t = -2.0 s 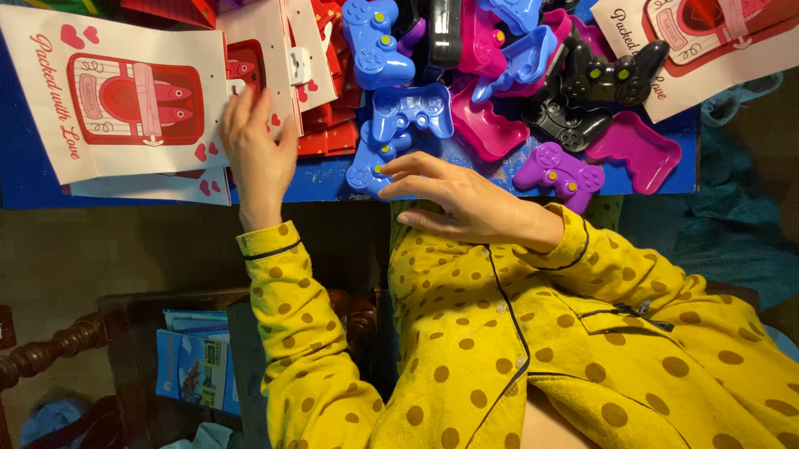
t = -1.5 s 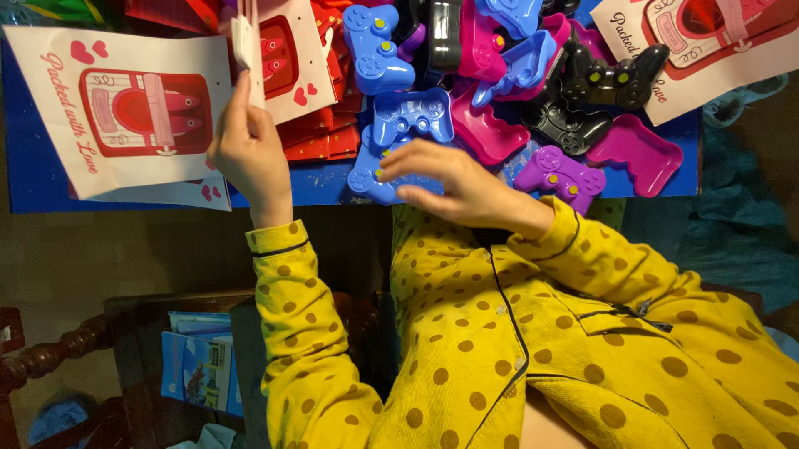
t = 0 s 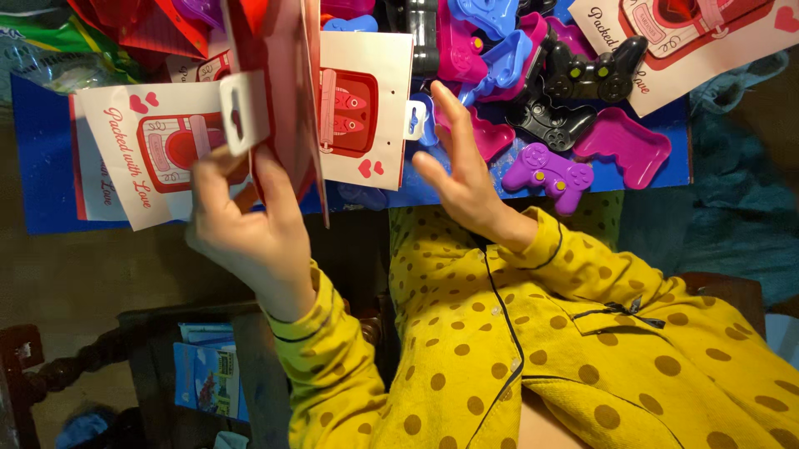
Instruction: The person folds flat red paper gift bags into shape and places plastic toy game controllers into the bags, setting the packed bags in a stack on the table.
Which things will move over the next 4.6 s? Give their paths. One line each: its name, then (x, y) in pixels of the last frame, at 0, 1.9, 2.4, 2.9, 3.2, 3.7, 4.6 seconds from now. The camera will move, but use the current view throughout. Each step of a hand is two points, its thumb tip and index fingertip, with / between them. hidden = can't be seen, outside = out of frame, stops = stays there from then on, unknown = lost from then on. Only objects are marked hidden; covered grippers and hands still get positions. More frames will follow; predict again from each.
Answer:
red and white paper gift bag: (277, 100) (505, 94) (489, 88) (525, 78) (557, 52) (558, 34) (462, 168)
left hand: (262, 151)/(248, 154) (548, 217)/(549, 172) unknown
right hand: (412, 163)/(431, 86) (505, 185)/(487, 156) (526, 135)/(514, 126) (529, 159)/(520, 143) (539, 144)/(536, 131) (517, 146)/(536, 140) (540, 233)/(498, 198)

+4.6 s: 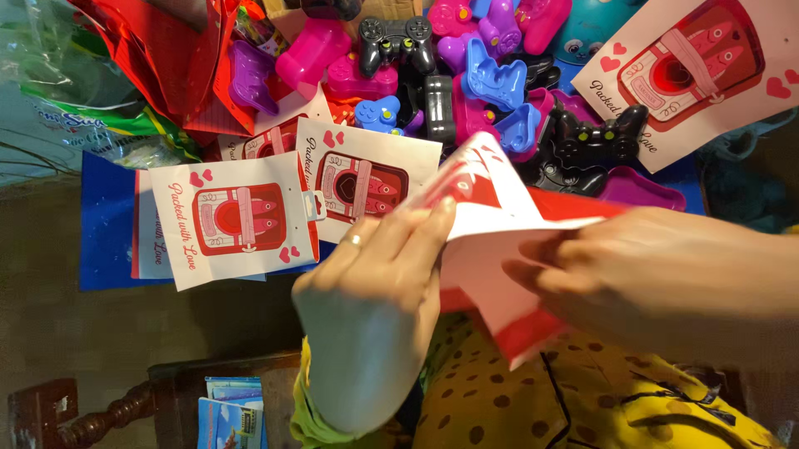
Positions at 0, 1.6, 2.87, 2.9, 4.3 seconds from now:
red and white paper gift bag: (499, 243) (499, 291) (490, 272) (495, 273) (514, 267)
pink toy game controller: hidden hidden (483, 270) (483, 270) (476, 247)
left hand: (418, 256)/(446, 195) (449, 264)/(436, 224) (423, 251)/(430, 217) (426, 253)/(434, 218) (413, 284)/(432, 263)

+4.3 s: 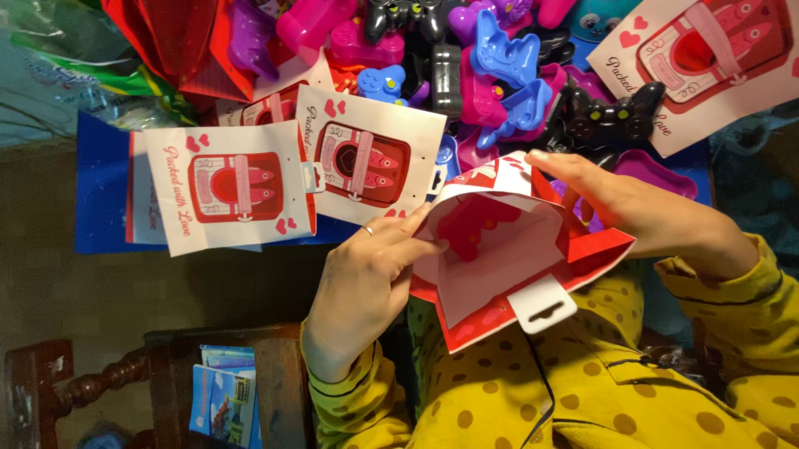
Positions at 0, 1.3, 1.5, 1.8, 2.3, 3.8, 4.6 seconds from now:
red and white paper gift bag: (512, 247) (475, 299) (477, 288) (479, 277) (512, 178) (557, 202) (479, 207)
pink toy game controller: (474, 224) (463, 262) (461, 268) (465, 257) hidden hidden hidden
left hand: (407, 259)/(427, 238) (470, 244)/(491, 222) (462, 230)/(485, 220) (490, 219)/(499, 212) (403, 244)/(383, 149) (484, 246)/(457, 222) (453, 247)/(450, 227)
right hand: (567, 263)/(531, 159) (538, 191)/(521, 182) (535, 204)/(514, 187) (549, 314)/(530, 179) (568, 196)/(571, 173) (646, 172)/(625, 138) (548, 222)/(536, 208)

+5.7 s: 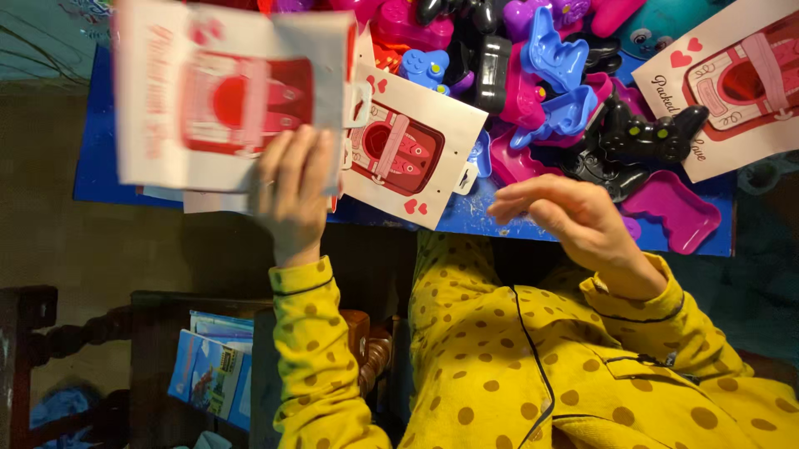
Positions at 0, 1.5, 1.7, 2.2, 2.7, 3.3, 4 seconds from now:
red and white paper gift bag: (235, 102) (308, 121) (298, 127) stops
red and white paper gift bag: (402, 150) (416, 159) (452, 139) (499, 146) (489, 154) (524, 189) (572, 187)
left hand: (316, 171)/(322, 146) (385, 174)/(392, 142) (371, 174)/(380, 136) (551, 232)/(511, 156) (514, 221)/(514, 173) (498, 217)/(476, 142) (533, 191)/(535, 176)
right hand: (533, 207)/(505, 196) (456, 180)/(443, 175) (506, 161)/(491, 155) (564, 182)/(542, 160) (536, 195)/(540, 153) (586, 178)/(577, 144) (563, 241)/(562, 203)

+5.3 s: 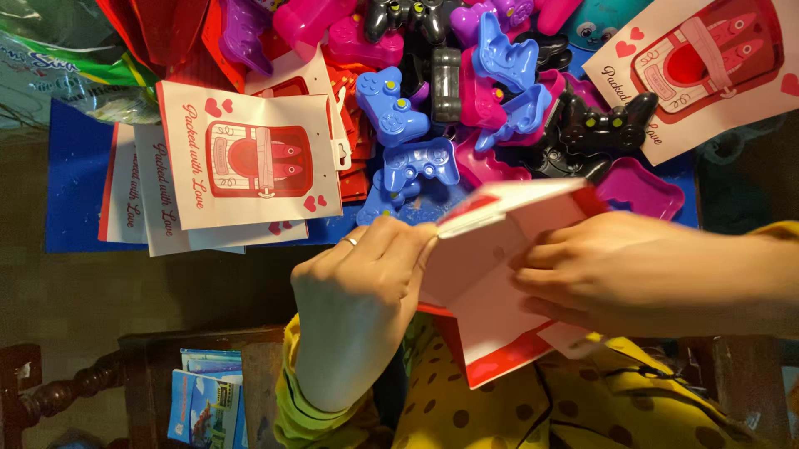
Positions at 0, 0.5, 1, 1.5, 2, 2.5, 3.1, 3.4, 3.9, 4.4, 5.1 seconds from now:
red and white paper gift bag: (506, 274) (515, 307) (505, 306) (493, 296) (493, 298) (494, 301) (492, 296) (485, 286) (542, 331) (564, 382) (596, 268)
pink toy game controller: (481, 95) (481, 95) (483, 78) (489, 140) (515, 181) (520, 169) (556, 188) (505, 340) (492, 287) (533, 370) (601, 270)
left hand: (430, 244)/(423, 237) (457, 262)/(452, 256) (456, 256)/(450, 251) (451, 244)/(445, 236) (459, 255)/(444, 246) (462, 256)/(445, 240) (449, 245)/(445, 227) (458, 241)/(455, 226) (518, 261)/(513, 252) (543, 307)/(538, 298) (572, 244)/(568, 233)
right hand: (546, 305)/(532, 280) (501, 116)/(502, 99) (480, 123)/(473, 78) (513, 203)/(516, 111) (587, 198)/(527, 142) (579, 165)/(517, 155) (645, 197)/(573, 140) (578, 372)/(503, 332) (508, 318)/(502, 304) (634, 426)/(553, 388) (638, 294)/(663, 221)

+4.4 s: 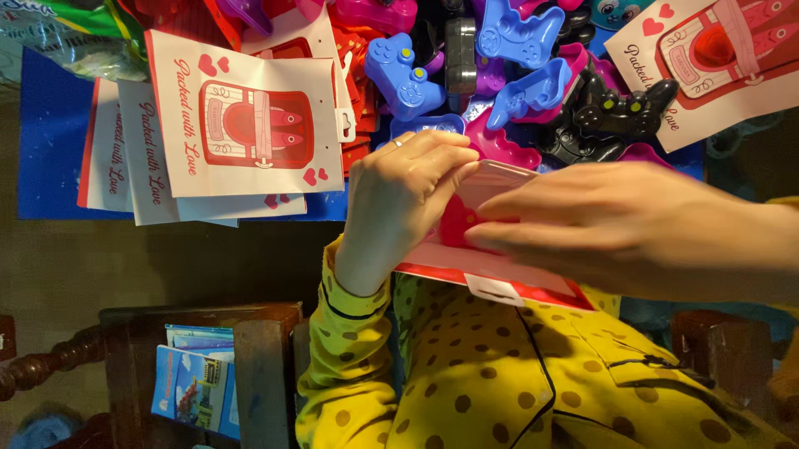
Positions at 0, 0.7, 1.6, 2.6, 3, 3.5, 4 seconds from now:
red and white paper gift bag: (487, 237) (535, 157) (527, 148) (531, 161) (503, 171) (525, 153) (503, 170)
pink toy game controller: (457, 222) (540, 158) hidden hidden hidden hidden hidden
left hand: (471, 166)/(467, 156) (507, 116)/(504, 106) (461, 158)/(454, 142) (470, 175)/(467, 149) (444, 192)/(433, 171) (365, 184)/(367, 130) (409, 168)/(396, 141)
right hand: (546, 272)/(472, 231) (579, 200)/(603, 117) (593, 143)/(592, 118) (566, 149)/(534, 107) (544, 147)/(512, 121) (560, 166)/(531, 123) (577, 67)/(552, 46)

